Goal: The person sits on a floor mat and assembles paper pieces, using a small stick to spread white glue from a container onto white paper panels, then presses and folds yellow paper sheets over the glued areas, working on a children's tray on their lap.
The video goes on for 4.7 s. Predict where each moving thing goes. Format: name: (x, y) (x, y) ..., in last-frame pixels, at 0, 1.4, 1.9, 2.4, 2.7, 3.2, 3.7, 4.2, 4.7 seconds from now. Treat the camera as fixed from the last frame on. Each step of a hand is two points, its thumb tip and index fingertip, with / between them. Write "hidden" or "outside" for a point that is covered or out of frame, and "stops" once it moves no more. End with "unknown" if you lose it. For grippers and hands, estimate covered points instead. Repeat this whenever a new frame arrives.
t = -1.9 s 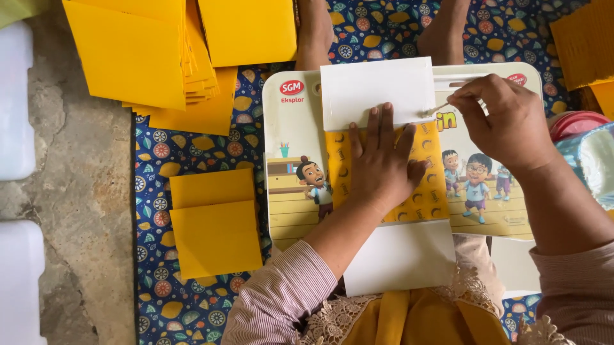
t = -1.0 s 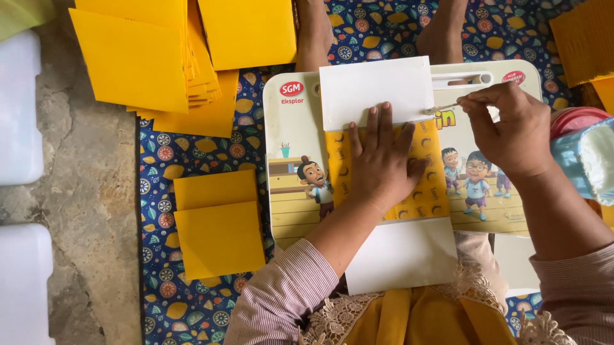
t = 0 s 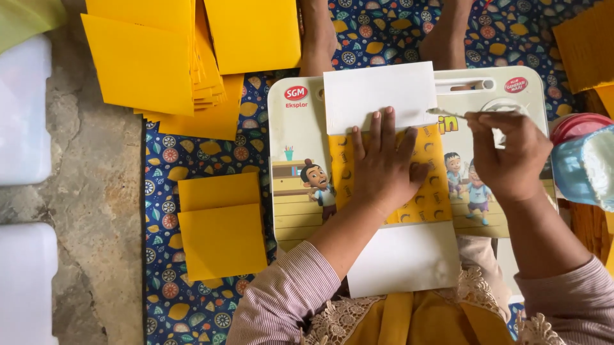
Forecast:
thin metal glue stick: (467, 116) (466, 63) (406, 61) (347, 64) (361, 88) (354, 120) (338, 65) (349, 108) (346, 74)
right hand: (476, 114)/(490, 118) (485, 61)/(502, 61) (421, 55)/(433, 52) (353, 59)/(365, 56) (375, 78)/(393, 44) (356, 119)/(368, 113) (342, 53)/(350, 49) (357, 98)/(364, 98) (352, 72)/(358, 73)

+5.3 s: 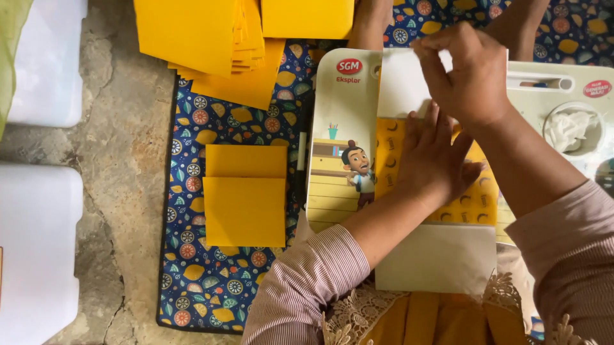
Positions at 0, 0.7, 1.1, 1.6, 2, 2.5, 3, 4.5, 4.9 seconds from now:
thin metal glue stick: (429, 34) (434, 17) (456, 40) (565, 64) (536, 114) (611, 90) outside (608, 240) (608, 240)
yellow patterned paper piece with white flaps: (437, 172) (435, 173) (435, 172) (436, 175) (435, 175) (439, 172) (447, 174) (477, 176) (466, 181)
left hand: (480, 168)/(469, 122) (478, 166)/(469, 123) (479, 165)/(469, 123) (479, 169)/(473, 127) (477, 168)/(472, 127) (479, 168)/(476, 127) (487, 168)/(484, 127) (464, 66)/(464, 36) (527, 32)/(474, 41)
right hand: (425, 48)/(432, 47) (438, 8)/(457, 15) (467, 29)/(478, 27) (606, 51)/(600, 57) (552, 106)/(579, 111) outside outside (453, 176)/(452, 147) (452, 182)/(452, 154)

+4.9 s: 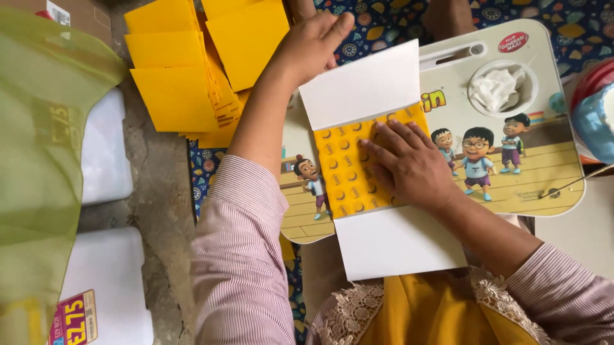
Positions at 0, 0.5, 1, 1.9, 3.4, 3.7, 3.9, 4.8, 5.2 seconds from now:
left hand: (349, 26)/(339, 41) (379, 80)/(365, 91) (382, 108)/(372, 114) (382, 155)/(377, 112) (345, 160)/(318, 117) (343, 173)/(316, 121) (344, 172)/(317, 121) (349, 175)/(314, 129) (333, 162)/(312, 121)
right hand: (371, 165)/(366, 140) (373, 163)/(367, 137) (453, 162)/(436, 138) (373, 156)/(397, 107) (428, 96)/(408, 64) (349, 168)/(348, 112) (350, 167)/(348, 113) (430, 167)/(439, 124) (553, 184)/(552, 160)

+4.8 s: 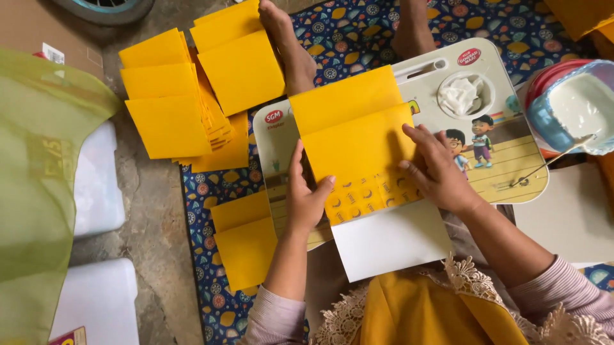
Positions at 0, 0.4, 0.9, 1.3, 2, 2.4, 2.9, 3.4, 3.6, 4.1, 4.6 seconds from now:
thin metal glue stick: (554, 160) (554, 160) (559, 161) outside (610, 108) outside outside (577, 119) (509, 150) (482, 143) (505, 195)
yellow patterned paper piece with white flaps: (365, 170) (361, 167) (378, 127) (379, 120) (386, 120) (382, 123) (382, 125) (374, 124) (371, 129) (370, 132) (375, 133)
left hand: (334, 180)/(299, 143) (318, 169)/(296, 135) (345, 135)/(340, 105) (387, 166)/(382, 133) (398, 171)/(387, 135) (396, 172)/(386, 136) (397, 173)/(387, 137) (396, 171)/(383, 136) stops
right hand: (404, 167)/(406, 128) (507, 167)/(501, 146) (557, 179)/(549, 161) outside outside outside outside (572, 117)/(586, 107) (492, 146)/(498, 140) (446, 143)/(447, 140) (465, 191)/(463, 192)

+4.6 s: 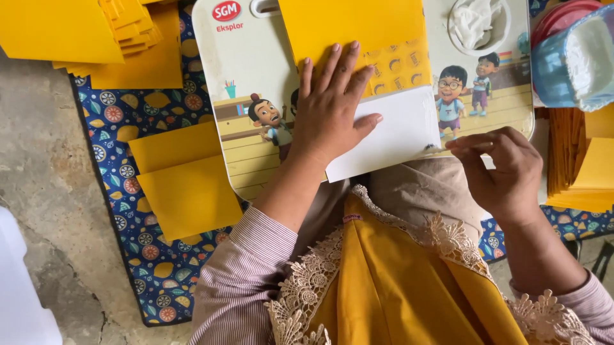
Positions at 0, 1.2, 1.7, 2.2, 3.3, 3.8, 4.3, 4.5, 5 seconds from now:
thin metal glue stick: (470, 146) (475, 103) (467, 133) (477, 151) (467, 93) (479, 124) (473, 118) (476, 102) (486, 163)
right hand: (458, 144)/(460, 146) (473, 104)/(488, 105) (461, 129)/(465, 133) (479, 148)/(477, 147) (465, 91)/(471, 91) (475, 116)/(480, 126) (470, 113)/(478, 115) (471, 99)/(483, 102) (482, 158)/(493, 168)

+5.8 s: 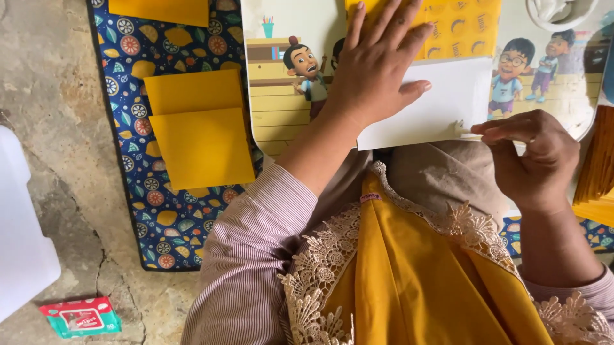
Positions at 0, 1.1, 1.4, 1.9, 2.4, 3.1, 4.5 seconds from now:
thin metal glue stick: (494, 134) outside outside outside (484, 112) (426, 132) (460, 128)
yellow patterned paper piece with white flaps: (420, 16) outside outside outside (435, 1) (433, 16) (434, 20)
left hand: (429, 77)/(428, 25) (446, 76)/(458, 17) (450, 77)/(462, 18) (446, 78)/(458, 17) (434, 73)/(441, 12) (435, 78)/(438, 14) (430, 78)/(434, 13)
right hand: (487, 133)/(492, 140) outside outside outside (491, 116)/(512, 114) (429, 129)/(427, 134) (464, 123)/(463, 128)

